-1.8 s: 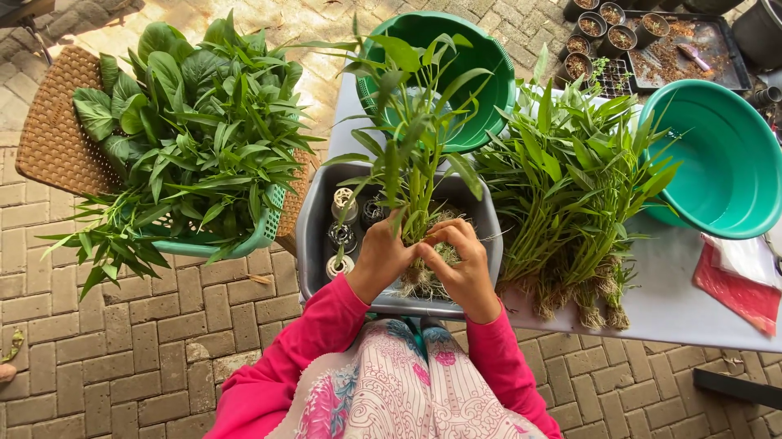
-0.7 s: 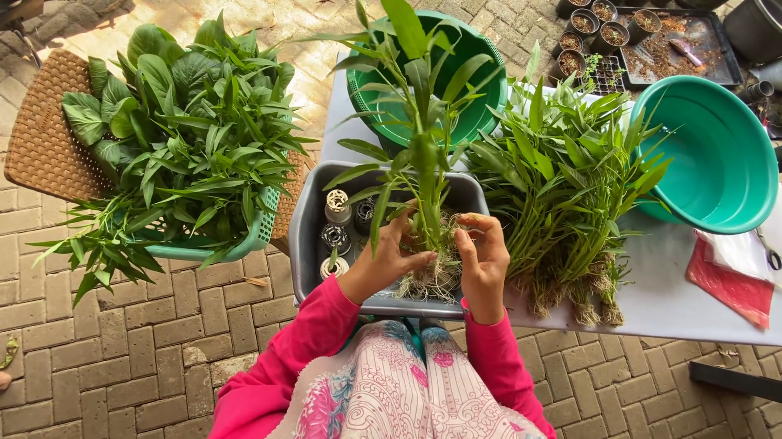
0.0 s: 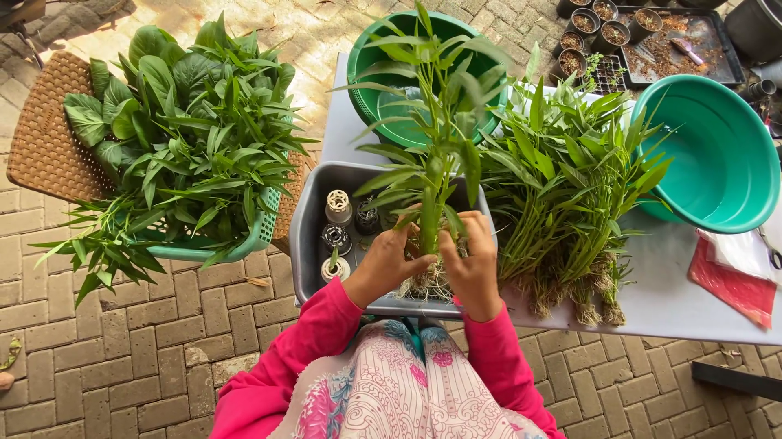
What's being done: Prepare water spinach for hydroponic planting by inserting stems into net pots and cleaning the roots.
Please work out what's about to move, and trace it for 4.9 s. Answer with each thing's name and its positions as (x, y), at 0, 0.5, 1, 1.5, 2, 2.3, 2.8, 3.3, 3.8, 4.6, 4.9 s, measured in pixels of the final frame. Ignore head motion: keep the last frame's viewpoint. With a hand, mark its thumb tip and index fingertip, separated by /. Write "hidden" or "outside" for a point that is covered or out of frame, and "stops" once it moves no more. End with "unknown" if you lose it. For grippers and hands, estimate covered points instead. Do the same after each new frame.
water spinach bunch with roots: (436, 159) (420, 159) (433, 159) (451, 164) (435, 157) (434, 153) (430, 159) (427, 155) (433, 158) (457, 156) (449, 155)
left hand: (432, 261)/(422, 203) (431, 255)/(415, 196) (435, 260)/(421, 201) (436, 269)/(426, 209) (433, 258)/(415, 203) (429, 263)/(417, 198) (425, 260)/(413, 196) (425, 259)/(410, 192) (420, 251)/(406, 192) (423, 259)/(425, 213) (425, 262)/(426, 216)
right hand: (444, 233)/(448, 218) (462, 238)/(454, 221) (454, 228)/(459, 205) (452, 220)/(456, 211) (438, 241)/(443, 238) (429, 246)/(436, 245) (431, 250)/(432, 250) (442, 244)/(435, 245) (447, 249)/(455, 249) (447, 207)/(450, 197) (455, 204)/(458, 200)

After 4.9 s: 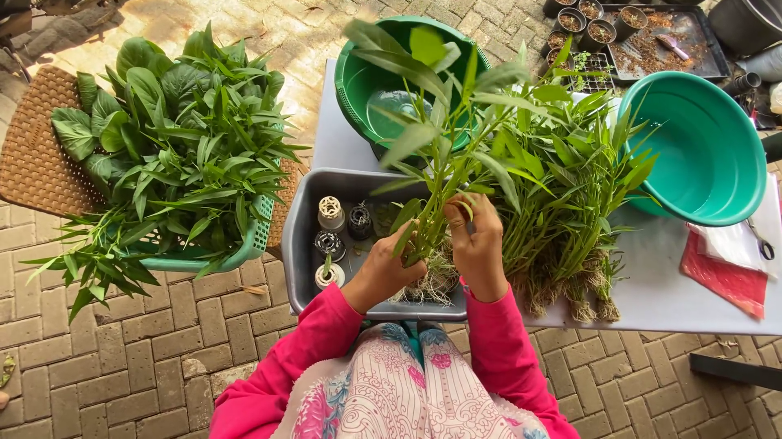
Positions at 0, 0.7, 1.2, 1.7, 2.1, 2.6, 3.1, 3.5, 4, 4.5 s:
water spinach bunch with roots: (442, 159) (431, 160) (442, 162) (440, 163) (446, 164) (449, 167) (446, 162) (400, 155) (381, 160) (372, 162)
left hand: (422, 265)/(422, 219) (419, 257)/(412, 214) (423, 260)/(419, 208) (425, 265)/(421, 214) (421, 259)/(422, 212) (420, 258)/(420, 218) (420, 263)/(418, 227) (402, 247)/(406, 201) (395, 241)/(401, 200) (393, 215)/(398, 175)
right hand: (450, 207)/(452, 203) (456, 243)/(466, 240) (446, 227)/(451, 216) (448, 225)/(454, 223) (459, 226)/(454, 234) (448, 232)/(446, 235) (465, 227)/(470, 225) (449, 242)/(450, 229) (409, 265)/(407, 247) (425, 266)/(406, 252)

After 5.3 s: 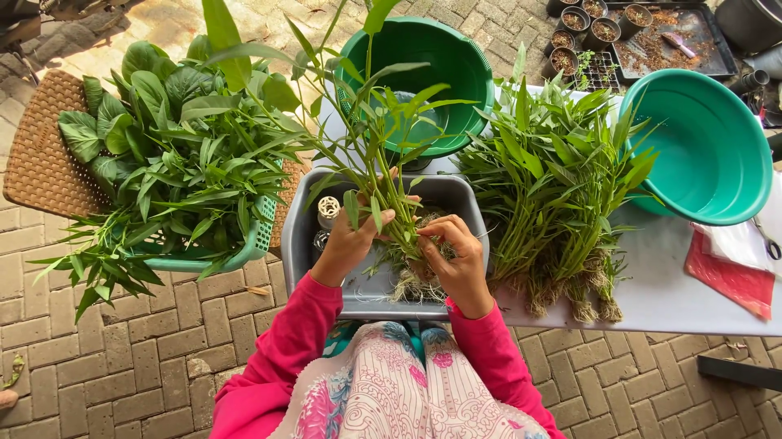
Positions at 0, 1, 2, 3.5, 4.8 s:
water spinach bunch with roots: (370, 159) (363, 161) (333, 166) (327, 154) (634, 163)
left hand: (392, 211)/(396, 171) (406, 223)/(401, 178) (370, 203)/(367, 168) (379, 198)/(364, 184) (462, 281)/(466, 231)
right hand: (421, 239)/(421, 230) (418, 249)/(417, 235) (428, 236)/(426, 233) (402, 244)/(407, 239) (575, 235)/(597, 228)

